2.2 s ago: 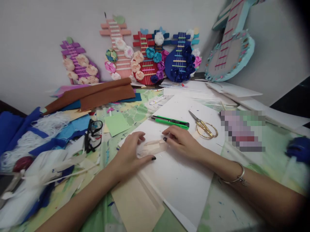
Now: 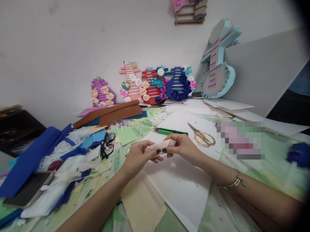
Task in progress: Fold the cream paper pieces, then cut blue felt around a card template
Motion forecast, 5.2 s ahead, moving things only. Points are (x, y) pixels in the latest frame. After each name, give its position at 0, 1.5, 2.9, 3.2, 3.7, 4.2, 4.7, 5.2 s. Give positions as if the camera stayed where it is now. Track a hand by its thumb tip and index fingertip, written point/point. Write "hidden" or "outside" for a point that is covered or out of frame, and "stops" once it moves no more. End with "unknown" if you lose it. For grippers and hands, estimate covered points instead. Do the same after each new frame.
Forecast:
cream paper piece: (159, 146) (153, 145) (159, 146) (161, 144) (161, 143) (159, 147) (160, 144) (160, 144)
left hand: (163, 149)/(160, 149) (155, 144)/(151, 142) (160, 149)/(155, 146) (157, 147)/(154, 147) (156, 146)/(152, 148) (158, 148)/(154, 146) (156, 148)/(155, 150) (156, 146)/(148, 139)
right hand: (163, 150)/(163, 146) (165, 147)/(160, 140) (164, 144)/(164, 144) (167, 140)/(167, 141) (167, 139)/(168, 140) (165, 144)/(163, 145) (169, 140)/(166, 140) (167, 141)/(165, 142)

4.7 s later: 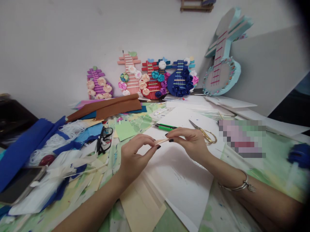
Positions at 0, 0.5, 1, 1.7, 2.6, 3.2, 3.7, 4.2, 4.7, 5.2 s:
cream paper piece: (162, 141) (161, 141) (161, 145) (163, 143) (165, 143) (161, 149) (164, 142) (165, 134) (163, 135) (162, 134)
left hand: (157, 145)/(156, 148) (157, 143)/(149, 136) (157, 144)/(158, 144) (156, 142)/(159, 141) (160, 146)/(161, 149) (165, 150)/(163, 152) (158, 147)/(158, 147) (153, 140)/(148, 138) (155, 142)/(153, 141) (152, 140)/(149, 141)
right hand: (171, 137)/(167, 137) (169, 139)/(167, 139) (167, 142)/(164, 142) (171, 138)/(167, 139) (169, 139)/(166, 136) (167, 147)/(166, 147) (171, 139)/(170, 138) (176, 131)/(175, 130) (175, 133)/(172, 129) (173, 133)/(172, 132)

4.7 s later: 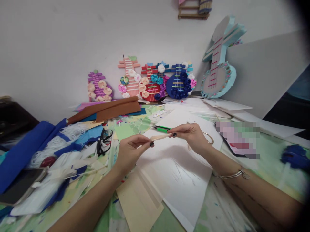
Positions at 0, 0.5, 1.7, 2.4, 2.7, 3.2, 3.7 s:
cream paper piece: (160, 137) (160, 136) (158, 144) (159, 141) (160, 139) (160, 142) (160, 147)
left hand: (153, 143)/(151, 142) (150, 142)/(148, 143) (154, 145)/(151, 147) (152, 142)/(150, 140) (152, 142)/(151, 140) (153, 144)/(153, 137) (158, 148)/(159, 150)
right hand: (172, 135)/(170, 131) (171, 134)/(169, 134) (164, 144)/(159, 144) (165, 141)/(167, 138) (167, 137)/(169, 138) (167, 137)/(170, 136) (163, 146)/(161, 143)

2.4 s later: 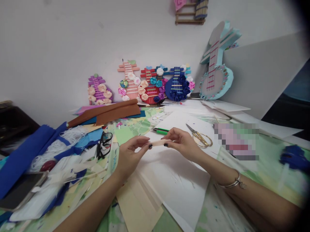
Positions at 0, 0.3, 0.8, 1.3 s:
cream paper piece: (158, 143) (158, 142) (159, 145) (159, 150)
left hand: (151, 145)/(149, 142) (151, 145)/(150, 143) (152, 146)/(152, 140) (157, 151)/(158, 153)
right hand: (164, 143)/(166, 140) (165, 139)/(168, 140) (166, 140)/(169, 139) (162, 149)/(160, 146)

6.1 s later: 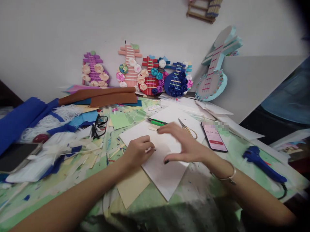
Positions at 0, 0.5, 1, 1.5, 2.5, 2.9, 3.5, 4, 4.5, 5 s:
left hand: (153, 149)/(154, 152) (153, 152)/(155, 155) (155, 149)/(157, 153) (153, 147)/(157, 148) (153, 147)/(156, 146) (154, 147)/(156, 147) (154, 157)/(157, 159) (153, 160)/(161, 154) (154, 163)/(160, 158) (154, 163)/(160, 158)
right hand: (163, 163)/(156, 140) (166, 149)/(163, 153) (165, 146)/(159, 150) (161, 147)/(160, 148) (161, 148)/(158, 147) (161, 148)/(157, 148) (161, 148)/(156, 150) (161, 148)/(158, 145) (161, 148)/(158, 146) (166, 147)/(160, 142)

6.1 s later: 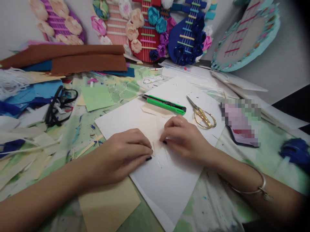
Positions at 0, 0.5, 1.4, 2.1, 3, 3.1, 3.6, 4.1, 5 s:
left hand: (147, 157)/(156, 157) (144, 141)/(149, 137) (146, 140)/(150, 139) (146, 141)/(150, 140) (145, 142)/(152, 133) (143, 139)/(150, 130) (143, 148)/(147, 153) (144, 160)/(151, 163) (149, 150)/(154, 150)
right hand: (169, 139)/(162, 142) (163, 157)/(156, 156) (162, 162)/(153, 160) (160, 165)/(147, 157) (161, 164)/(146, 158) (161, 164)/(146, 158) (165, 160)/(150, 160) (170, 153)/(159, 157) (170, 142)/(160, 140)

